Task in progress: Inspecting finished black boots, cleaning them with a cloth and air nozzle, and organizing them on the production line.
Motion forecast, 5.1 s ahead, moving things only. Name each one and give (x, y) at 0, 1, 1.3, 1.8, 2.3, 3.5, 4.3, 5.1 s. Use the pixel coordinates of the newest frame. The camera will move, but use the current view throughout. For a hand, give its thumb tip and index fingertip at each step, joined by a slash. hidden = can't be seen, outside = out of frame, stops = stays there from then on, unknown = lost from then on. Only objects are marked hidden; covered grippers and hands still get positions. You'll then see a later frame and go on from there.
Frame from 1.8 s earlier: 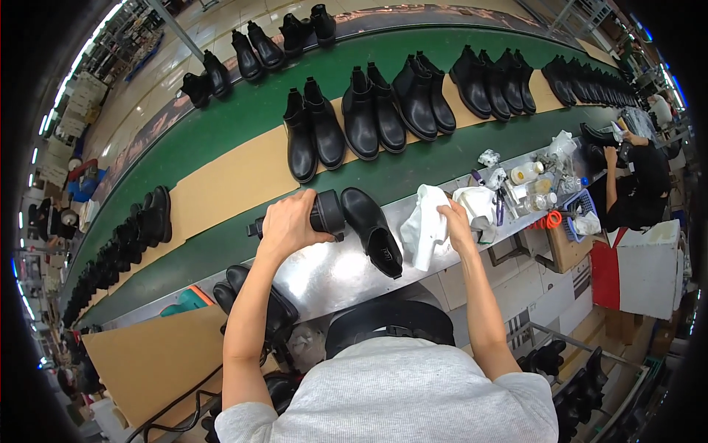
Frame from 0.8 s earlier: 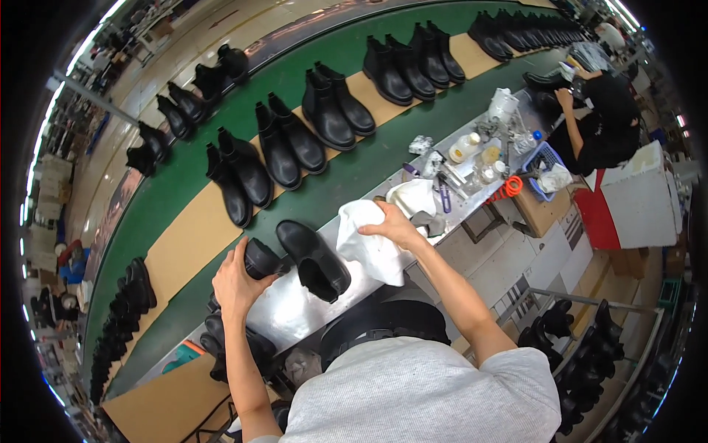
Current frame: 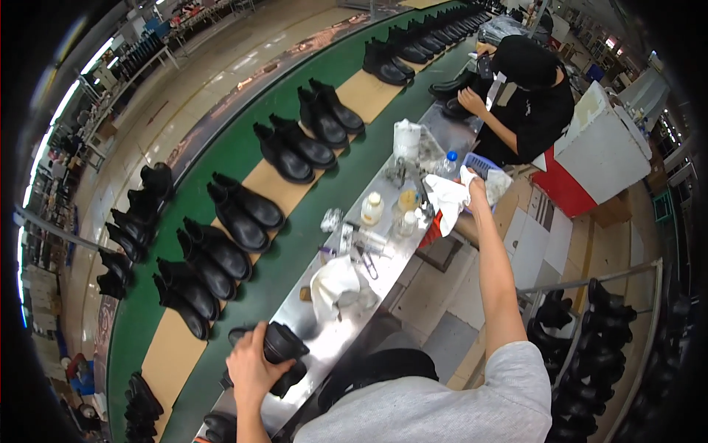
black ankle boot: (271, 348) (272, 344) (282, 340) (288, 345) (291, 339) (295, 339) (292, 336) (286, 332)
white cloth: (447, 199) (453, 197) (326, 332) (323, 336) (319, 341) (321, 341) (319, 335) (289, 346)
left hand: (288, 364)/(262, 326) (300, 349)/(271, 326) (300, 351)/(277, 325) (302, 358)/(286, 328) (303, 355)/(291, 325) (304, 353)/(295, 319) (302, 351)/(294, 318) (296, 348)/(289, 313)
right hand: (465, 169)/(463, 168) (437, 171)/(436, 169) (319, 325)/(290, 303) (315, 325)/(300, 320) (320, 321)/(305, 316) (320, 323)/(311, 315) (320, 319)/(308, 311) (315, 334)/(299, 314)

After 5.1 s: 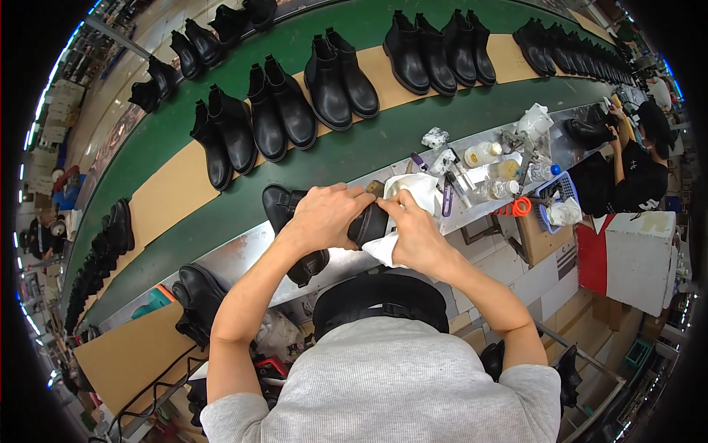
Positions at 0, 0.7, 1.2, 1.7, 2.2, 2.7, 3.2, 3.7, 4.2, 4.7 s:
black ankle boot: (354, 220) (362, 231) (365, 231) (365, 228) (357, 222) (359, 206) (382, 198) (459, 105) (467, 123) (428, 145)
white cloth: (387, 244) (415, 251) (408, 260) (404, 263) (397, 263) (402, 209) (393, 216) stops
spray gun with white cup: (531, 131) (531, 131) (531, 131) (531, 131) (531, 131) (531, 131) (521, 136) (545, 132) (496, 138) (480, 155)
left hand: (354, 243)/(370, 202) (353, 248)/(372, 212) (355, 249)/(374, 216) (354, 247)/(373, 215) (352, 246)/(371, 213) (349, 234)/(365, 186) (328, 234)/(338, 195) (358, 159)/(371, 114) (364, 164)/(381, 129) (344, 170)/(360, 146)
right hand: (385, 238)/(380, 210) (396, 229)/(385, 218) (394, 235)/(391, 222) (396, 238)/(388, 220) (386, 242)/(384, 218) (399, 191)/(404, 166) (505, 169)/(511, 169) (531, 160)/(528, 157) (504, 207)/(496, 185) (486, 234)/(485, 203)

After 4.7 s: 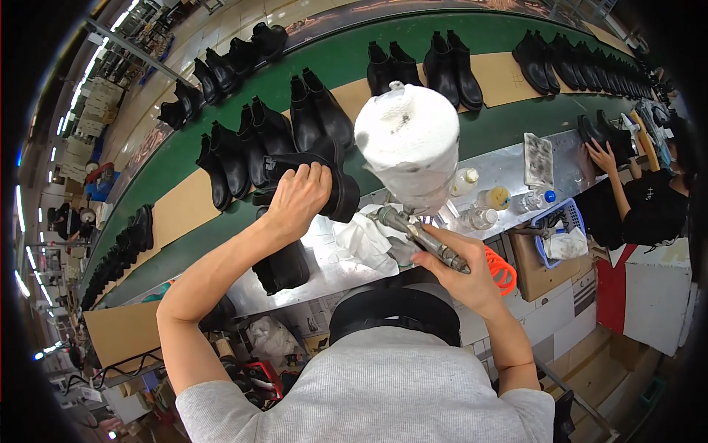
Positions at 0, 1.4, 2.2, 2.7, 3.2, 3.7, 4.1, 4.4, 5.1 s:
black ankle boot: (319, 179) (246, 177) (232, 262) stops
black ankle boot: (281, 260) (281, 260) (270, 233) (277, 213) (293, 206) (300, 203) (285, 207) (294, 232) (291, 245)
spray gun with white cup: (413, 183) (373, 176) (351, 190) (346, 182) (323, 173) (317, 186) (499, 162) (536, 145) (522, 157)
left hand: (303, 199)/(315, 178) (244, 206)/(248, 176) (260, 244)/(266, 253) (254, 205)/(257, 210) (259, 184)/(268, 197) (270, 172)/(277, 184) (265, 199)/(265, 210) (288, 262)/(277, 261) (293, 288)/(283, 281)
right hand: (415, 265)/(422, 233) (380, 255)/(385, 220) (367, 249)/(370, 245) (364, 262)/(368, 229) (347, 243)/(350, 211) (340, 248)/(346, 218) (478, 227)/(483, 221) (520, 166)/(519, 170) (537, 191)/(550, 186)

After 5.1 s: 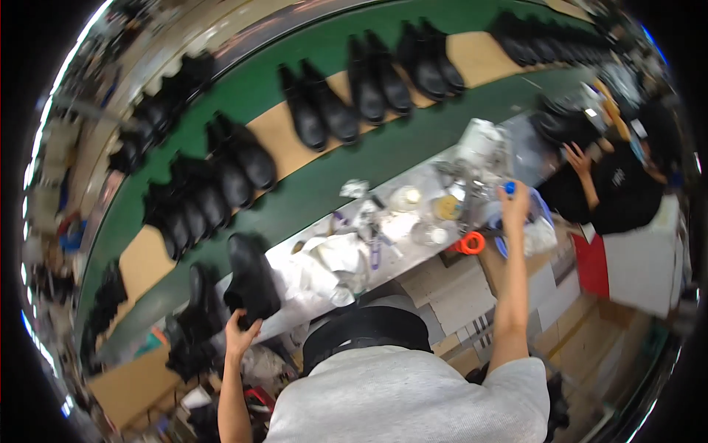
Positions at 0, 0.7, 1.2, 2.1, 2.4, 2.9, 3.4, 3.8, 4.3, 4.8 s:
black ankle boot: (199, 305) (199, 305) (210, 307) (204, 296) (221, 299) (214, 301) (159, 327) (197, 321) (191, 282) (203, 308)
black ankle boot: (251, 281) (250, 278) (245, 279) (231, 280) (247, 284) (253, 279) (210, 293) (246, 285) (209, 265) (238, 288)
left hand: (260, 323)/(250, 316) (192, 311)/(183, 297) (226, 297)/(221, 285) (206, 286)/(222, 282) (232, 281)/(216, 270) (215, 280)/(206, 269) (156, 295)/(161, 273) (198, 304)/(212, 297) (189, 281)/(201, 277) (204, 314)/(214, 307)
right hand: (500, 190)/(514, 183) (281, 256)/(286, 244) (248, 267)/(265, 261) (238, 260)/(241, 269) (231, 271)/(254, 247) (242, 265)/(248, 247) (200, 252)/(187, 254) (241, 255)/(243, 269) (214, 257)/(216, 260) (246, 284)/(253, 279)

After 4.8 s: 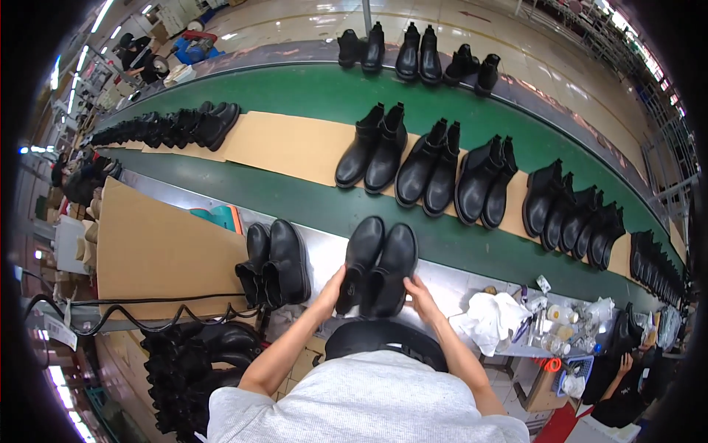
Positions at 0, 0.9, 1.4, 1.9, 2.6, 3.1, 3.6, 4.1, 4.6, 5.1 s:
black ankle boot: (360, 264) (262, 122) (237, 119) stops
black ankle boot: (391, 270) (281, 134) (252, 124) stops
black ankle boot: (358, 147) (358, 147) (358, 147) (353, 157) (394, 276) (427, 252) (411, 259) (453, 265) (447, 260) (434, 224)
black ankle boot: (386, 150) (386, 150) (386, 150) (380, 158) (353, 278) (402, 279) (379, 232) (369, 255) (393, 259) (397, 215)
left hand: (347, 267)/(352, 266) (249, 137)/(248, 138) (287, 105)/(279, 102) (369, 138)/(367, 136) (326, 261)/(330, 262) (356, 242)/(379, 254) (382, 245)/(412, 251) (391, 263)/(397, 246) (371, 254)/(371, 229) (378, 225)/(391, 232)
right hand: (410, 277)/(406, 273) (418, 285)/(429, 262) (424, 319)/(444, 283) (419, 307)/(437, 281) (410, 271)/(417, 271) (437, 270)/(419, 271) (453, 254)/(440, 245) (464, 247)/(438, 248) (461, 250)/(467, 256) (455, 235)/(438, 240)

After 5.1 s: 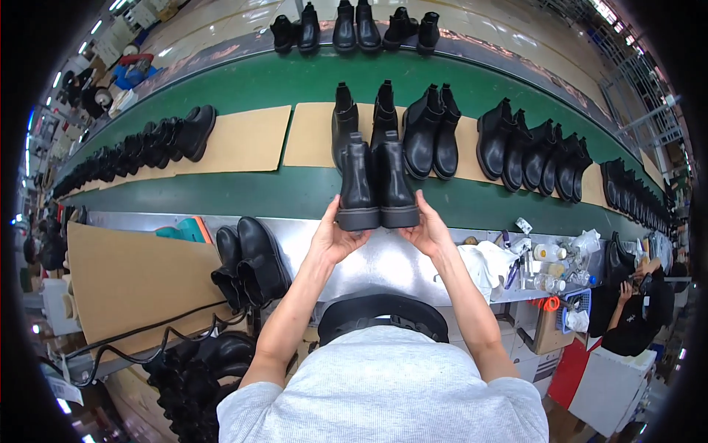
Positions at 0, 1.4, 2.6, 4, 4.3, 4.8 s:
white cloth: (487, 266) (487, 266) (487, 266) (564, 298) (539, 315) (536, 321)
black ankle boot: (396, 186) (416, 247) stops
black ankle boot: (357, 186) (347, 202) (354, 240) (497, 254) (476, 259) (467, 264)
clear bottle with blue cap: (579, 278) (579, 278) (579, 278) (579, 278) (573, 291) (593, 280)
left hand: (340, 199)/(356, 204) (336, 217)/(363, 207) (349, 276)/(359, 226) (483, 276)/(498, 246) (470, 270)/(482, 249) (465, 263)/(477, 254)
right hand: (421, 193)/(404, 202) (371, 218)/(379, 201) (380, 239)/(380, 234) (580, 282)/(578, 277) (554, 305)/(563, 294) (546, 292)/(547, 272)

